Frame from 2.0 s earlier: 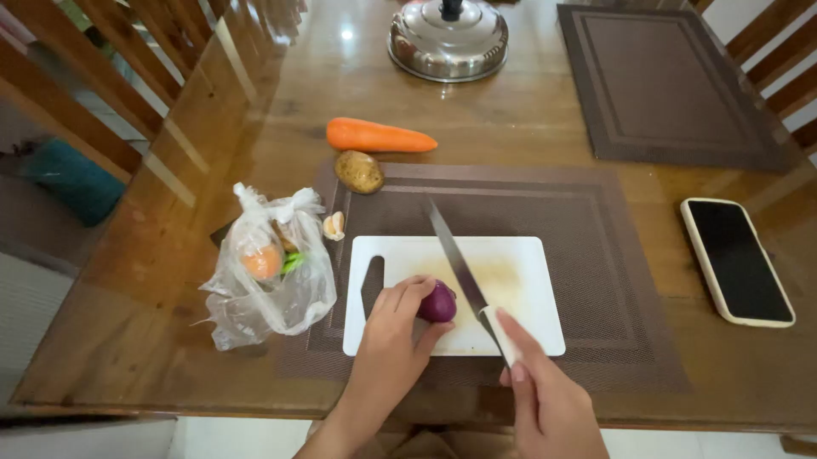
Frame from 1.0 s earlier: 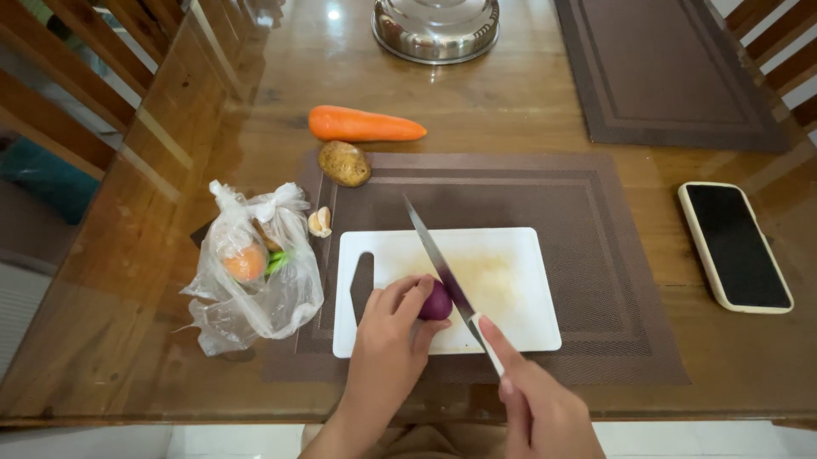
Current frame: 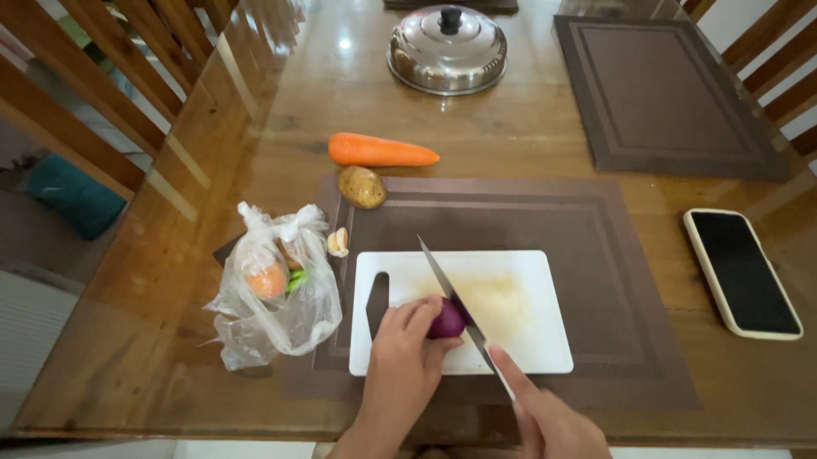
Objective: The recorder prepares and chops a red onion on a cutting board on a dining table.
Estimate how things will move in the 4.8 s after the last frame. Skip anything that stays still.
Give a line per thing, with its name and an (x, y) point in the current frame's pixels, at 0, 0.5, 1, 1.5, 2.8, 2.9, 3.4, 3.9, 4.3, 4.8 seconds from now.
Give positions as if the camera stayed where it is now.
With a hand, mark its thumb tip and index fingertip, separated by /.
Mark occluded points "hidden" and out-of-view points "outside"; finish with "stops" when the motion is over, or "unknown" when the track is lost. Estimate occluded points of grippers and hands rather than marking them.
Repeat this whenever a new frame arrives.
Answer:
kitchen knife with white and grey handle: (479, 339) (480, 338) (494, 324) (475, 328) (461, 312) (465, 329) (498, 302) (485, 292) (475, 290) (475, 290)
red onion: (444, 319) (440, 329) (429, 320) (436, 322) (443, 320) (438, 320) (419, 319) stops
left hand: (454, 340)/(440, 301) (456, 350)/(434, 314) (438, 344)/(420, 300) (444, 343)/(433, 301) (450, 339)/(443, 300) (450, 338)/(434, 302) (434, 337)/(404, 297) (386, 323)/(361, 292) (246, 316)/(211, 295) (240, 346)/(246, 322)
right hand: (523, 404)/(505, 348) (515, 386)/(497, 332) (532, 379)/(519, 325) (514, 388)/(500, 336) (487, 371)/(474, 309) (498, 386)/(482, 332) (526, 364)/(529, 317) (511, 341)/(503, 299) (327, 322)/(315, 291) (248, 301)/(235, 261)

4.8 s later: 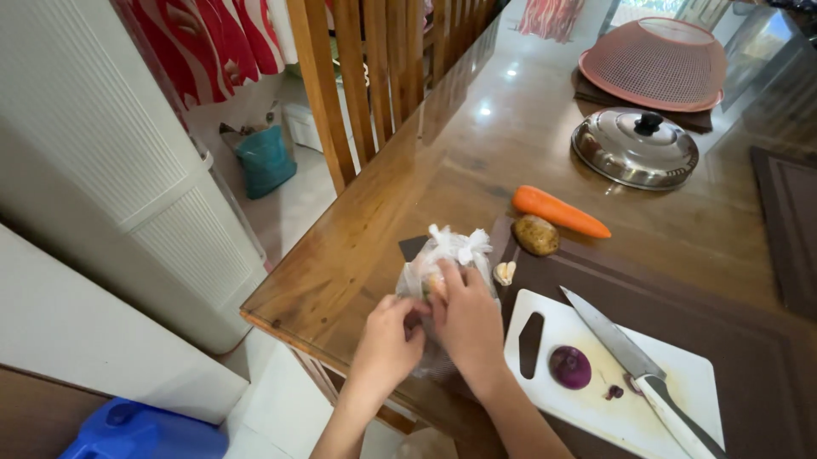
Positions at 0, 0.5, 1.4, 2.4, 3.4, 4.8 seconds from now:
large clear plastic bag: (437, 283) (474, 299) (452, 292) (456, 310) (470, 306) (452, 291)
small knotted bag of tomatoes: (438, 283) (535, 291) (612, 278) stops
green chili peppers: (460, 292) (460, 292) (460, 292) (435, 299) (549, 257) hidden
round dark brown potato: hidden (468, 274) (468, 274) (468, 274) (468, 274) (450, 272)
left hand: (415, 329)/(426, 312) (460, 291)/(447, 270) (585, 273)/(601, 262) (425, 301)/(431, 277) (452, 344)/(465, 345) (421, 285)/(430, 261)
right hand: (437, 295)/(440, 259) (546, 312)/(565, 278) (607, 291)/(630, 269) (448, 322)/(468, 308) (541, 273)/(551, 261) (465, 285)/(451, 261)

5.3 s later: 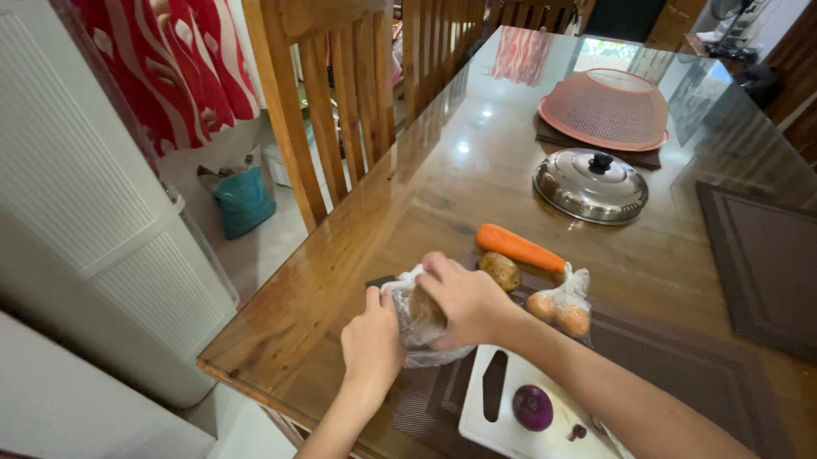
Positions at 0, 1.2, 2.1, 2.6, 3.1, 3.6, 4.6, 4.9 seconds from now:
kitchen knife with white and grey handle: (610, 437) (610, 437) (610, 437) (610, 437) (610, 437) (630, 429) (622, 410) (503, 375)
red onion: (532, 407) (532, 407) (532, 407) (532, 407) (534, 411) (516, 412) stops
large clear plastic bag: (421, 323) (404, 321) (402, 329) (411, 331) (401, 330) stops
round dark brown potato: (426, 306) (452, 268) stops
left hand: (389, 335)/(385, 297) (363, 327)/(369, 283) (395, 370)/(402, 369) (446, 365)/(431, 344) (553, 440)/(551, 374) (533, 435)/(536, 373) (546, 394)/(554, 381) (380, 334)/(382, 327)
right hand: (445, 346)/(425, 288) (434, 337)/(423, 320) (444, 355)/(432, 344) (505, 351)/(502, 340) outside/(677, 446) outside outside/(656, 457) (548, 429)/(551, 411)

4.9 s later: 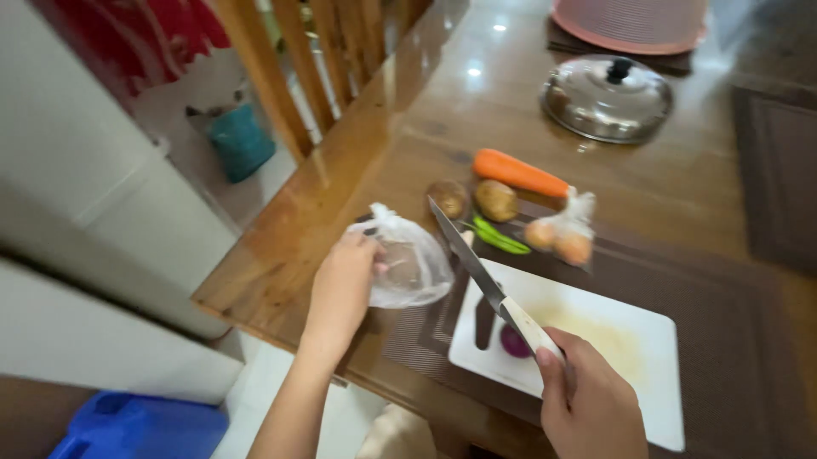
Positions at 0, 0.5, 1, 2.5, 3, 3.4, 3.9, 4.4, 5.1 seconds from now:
kitchen knife with white and grey handle: (498, 298) (606, 320) (623, 357) (592, 353) (601, 348) (687, 343) (696, 361) (671, 341) (671, 330)
red onion: (516, 339) (516, 339) (560, 336) (569, 335) (591, 329) (611, 331) (614, 335) (593, 317) (577, 328)
red onion half: hidden hidden hidden hidden (569, 335) (565, 329) hidden hidden (575, 307)
left hand: (373, 260)/(375, 253) (528, 350)/(515, 299) (573, 358)/(568, 316) (568, 353)/(560, 325) (576, 363)/(569, 310) (564, 353)/(560, 299) (622, 363)/(619, 299) (592, 338)/(595, 290) (569, 334)/(580, 310)
right hand: (543, 351)/(549, 334) (615, 385)/(631, 361) (624, 426)/(629, 370) (596, 428)/(588, 352) (614, 411)/(616, 348) (693, 409)/(717, 378) (693, 415)/(720, 390) (665, 376)/(687, 361) (598, 345)/(610, 329)

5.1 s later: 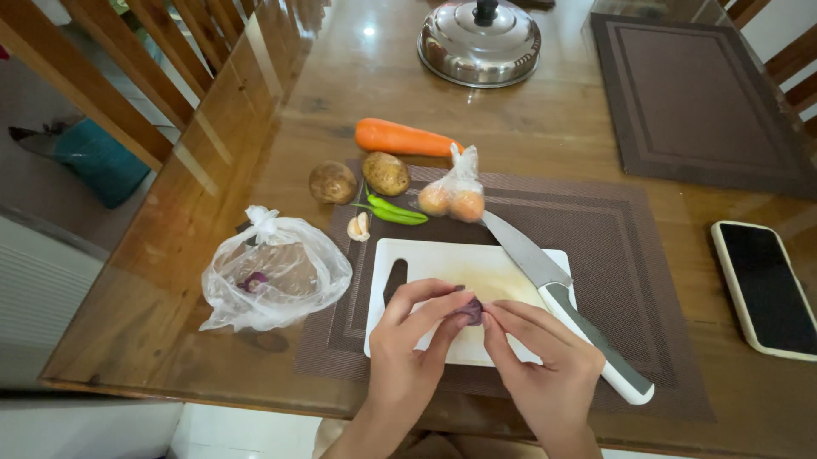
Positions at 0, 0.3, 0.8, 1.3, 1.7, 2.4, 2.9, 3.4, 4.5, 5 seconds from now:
red onion: (468, 309) (470, 309) (469, 314) (468, 300) (479, 308) (470, 308) (477, 321) (482, 329) (464, 307) (460, 309)
left hand: (462, 317)/(465, 292) (465, 318)/(471, 295) (485, 335)/(470, 288) (454, 312)/(470, 279) (453, 308)/(480, 286) (467, 340)/(465, 276) (476, 343)/(487, 302) (480, 358)/(494, 311) (464, 321)/(458, 287) (461, 326)/(446, 280)
right hand: (491, 320)/(497, 301) (493, 323)/(501, 305) (498, 323)/(502, 310) (483, 333)/(498, 289) (488, 332)/(507, 294) (494, 333)/(506, 299) (504, 329)/(509, 305) (507, 328)/(508, 315) (499, 319)/(499, 315) (478, 329)/(501, 286)

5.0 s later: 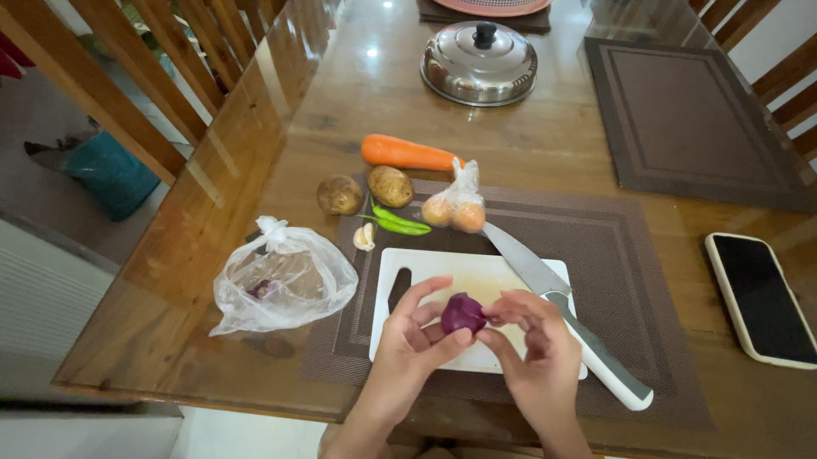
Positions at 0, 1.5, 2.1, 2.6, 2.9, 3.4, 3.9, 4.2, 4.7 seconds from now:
red onion: (462, 315) (397, 302) (257, 339) (379, 317) (437, 317) (466, 320) stops
piece of purple onion skin: (493, 317) (458, 308) (383, 302) (322, 298) (286, 296) stops
left hand: (463, 330)/(448, 287) (412, 323)/(388, 289) (244, 349)/(236, 329) (376, 338)/(364, 296) (450, 342)/(425, 306) (477, 345)/(461, 312) (468, 341)/(461, 299) (475, 350)/(467, 303) (474, 347)/(470, 303)
right hand: (479, 334)/(501, 293) (456, 325)/(459, 313) (294, 305)/(278, 277) (402, 335)/(400, 311) (465, 339)/(465, 315) (490, 340)/(488, 324) (489, 349)/(487, 338) stops

